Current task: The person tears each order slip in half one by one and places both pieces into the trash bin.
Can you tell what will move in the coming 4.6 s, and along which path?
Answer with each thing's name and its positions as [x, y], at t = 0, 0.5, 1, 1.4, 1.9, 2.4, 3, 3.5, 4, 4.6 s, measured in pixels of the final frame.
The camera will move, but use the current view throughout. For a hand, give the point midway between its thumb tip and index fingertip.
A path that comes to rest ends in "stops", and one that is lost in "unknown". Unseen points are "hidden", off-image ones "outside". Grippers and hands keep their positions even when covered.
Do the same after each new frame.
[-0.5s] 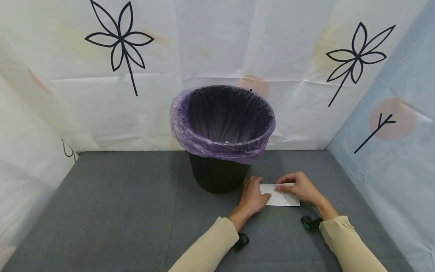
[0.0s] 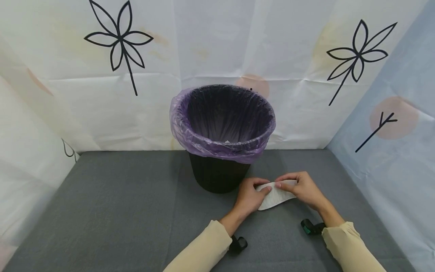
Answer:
white paper order slip: [274, 195] [263, 196] [243, 197] [233, 200] [227, 202] [222, 206] [214, 202] [200, 191] [199, 125] [205, 103]
white paper order slip half: hidden hidden hidden hidden hidden hidden [238, 201] [262, 190] [278, 142] [250, 106]
left hand: [270, 185] [261, 187] [243, 190] [231, 192] [226, 195] [223, 196] [215, 187] [199, 173] [192, 107] [201, 86]
right hand: [275, 185] [266, 188] [246, 190] [233, 192] [228, 195] [225, 197] [234, 189] [263, 178] [285, 127] [254, 92]

